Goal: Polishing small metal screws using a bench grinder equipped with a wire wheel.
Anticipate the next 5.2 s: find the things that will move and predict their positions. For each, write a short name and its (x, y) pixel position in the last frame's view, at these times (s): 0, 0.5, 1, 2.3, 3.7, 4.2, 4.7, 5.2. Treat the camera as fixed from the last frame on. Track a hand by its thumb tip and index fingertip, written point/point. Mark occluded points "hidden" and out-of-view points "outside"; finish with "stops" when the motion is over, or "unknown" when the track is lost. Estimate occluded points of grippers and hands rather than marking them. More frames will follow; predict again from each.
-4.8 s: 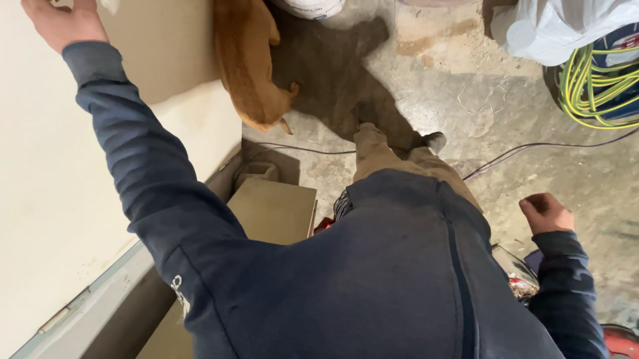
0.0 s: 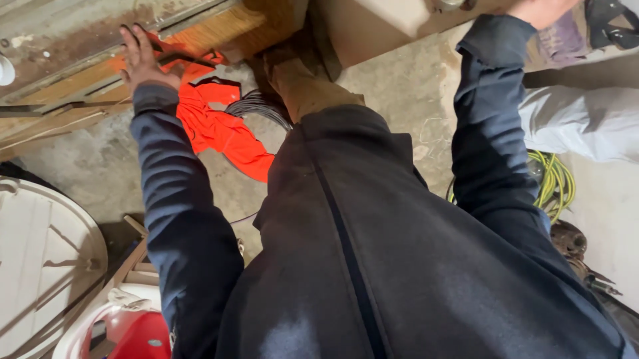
left hand: (182, 71)/(133, 25) (200, 65)/(145, 24) (226, 57)/(190, 19) (399, 186)/(385, 186) outside outside outside outside

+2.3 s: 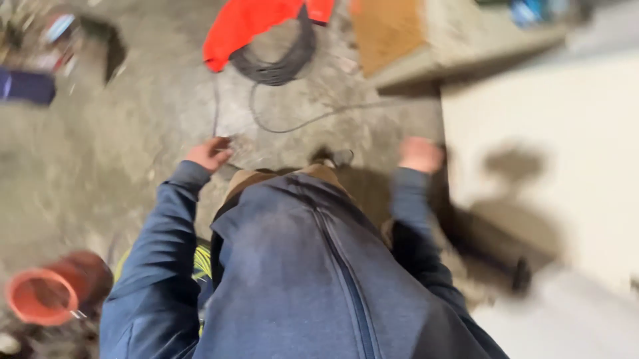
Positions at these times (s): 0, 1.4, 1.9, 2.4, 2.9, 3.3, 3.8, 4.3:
left hand: (228, 153)/(227, 141) outside outside outside outside outside outside outside
right hand: (439, 146)/(442, 145) outside outside outside outside outside outside outside

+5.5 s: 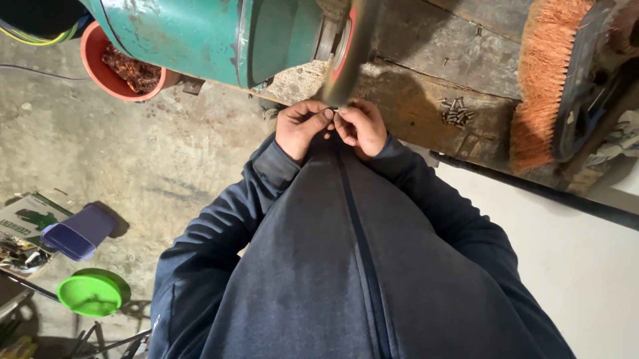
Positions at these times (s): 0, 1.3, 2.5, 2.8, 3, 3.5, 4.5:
small metal screw: (334, 110) (337, 107) (335, 109) (365, 124) (408, 125) (467, 100) hidden
left hand: (327, 113)/(332, 114) (329, 106)/(334, 112) (328, 108)/(332, 110) (361, 127)/(361, 123) (399, 127)/(400, 121) (457, 105)/(459, 96) (442, 116)/(449, 109)
right hand: (345, 108)/(337, 112) (348, 103)/(345, 104) (342, 106)/(335, 112) (369, 128)/(368, 128) (413, 128)/(416, 126) (486, 114)/(504, 95) (484, 88)/(492, 73)

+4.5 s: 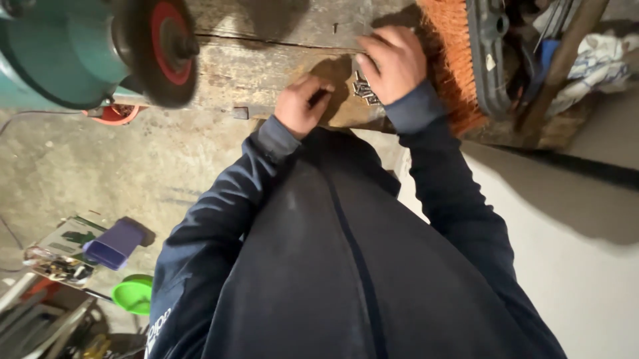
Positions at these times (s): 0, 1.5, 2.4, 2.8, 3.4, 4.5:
small metal screw: (334, 27) (226, 130) (229, 113) (230, 111) stops
left hand: (327, 95)/(329, 86) (206, 133)/(208, 129) (192, 116)/(198, 119) stops
right hand: (361, 55)/(364, 35) (221, 136)/(220, 131) (217, 106)/(212, 113) (222, 104)/(218, 109) (226, 110)/(224, 109) (226, 99)/(227, 115)

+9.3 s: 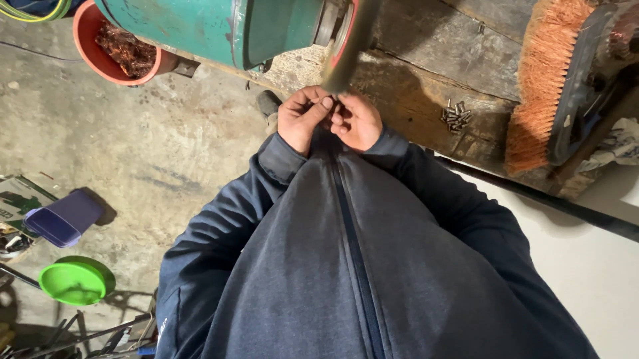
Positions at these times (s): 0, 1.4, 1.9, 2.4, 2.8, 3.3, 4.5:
small metal screw: (334, 97) (328, 95) (328, 98) (329, 97) (329, 96) (328, 97) (362, 130)
left hand: (327, 101)/(332, 101) (322, 92)/(322, 90) (318, 100)/(321, 98) (326, 103)/(328, 101) (323, 95)/(324, 90) (323, 93)/(325, 90) (350, 130)/(351, 132)
right hand: (346, 91)/(338, 96) (337, 93)/(335, 94) (333, 104)/(335, 101) (337, 98)/(335, 96) (334, 94)/(325, 97) (334, 93)/(323, 98) (378, 133)/(380, 127)

